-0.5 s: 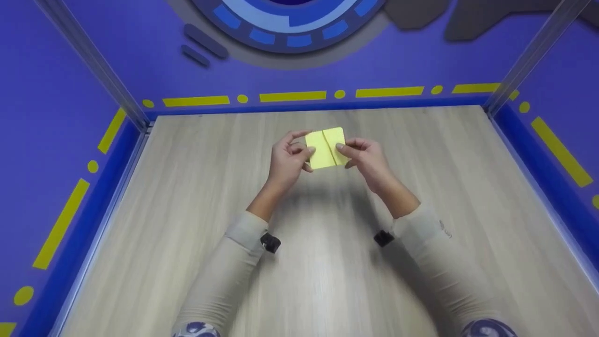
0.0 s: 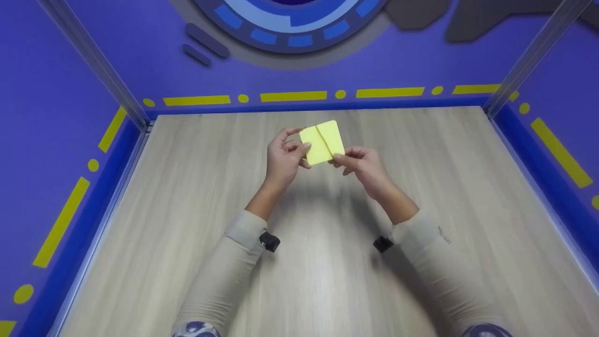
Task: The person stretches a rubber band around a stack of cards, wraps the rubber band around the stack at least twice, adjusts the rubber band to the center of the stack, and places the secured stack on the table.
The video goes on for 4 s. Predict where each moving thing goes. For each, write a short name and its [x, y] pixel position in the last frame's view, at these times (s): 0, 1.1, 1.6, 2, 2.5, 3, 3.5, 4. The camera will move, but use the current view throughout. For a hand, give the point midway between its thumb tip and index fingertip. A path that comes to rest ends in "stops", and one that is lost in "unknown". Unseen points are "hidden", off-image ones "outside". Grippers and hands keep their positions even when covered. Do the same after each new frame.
yellow card stack with rubber band: [322, 142] [322, 144] [319, 145] [322, 147] [319, 164] [315, 169] [311, 169] [310, 169]
left hand: [310, 140] [311, 141] [307, 140] [311, 154] [311, 173] [304, 181] stops
right hand: [336, 161] [330, 163] [337, 163] [336, 166] [336, 182] [332, 187] [327, 184] [327, 180]

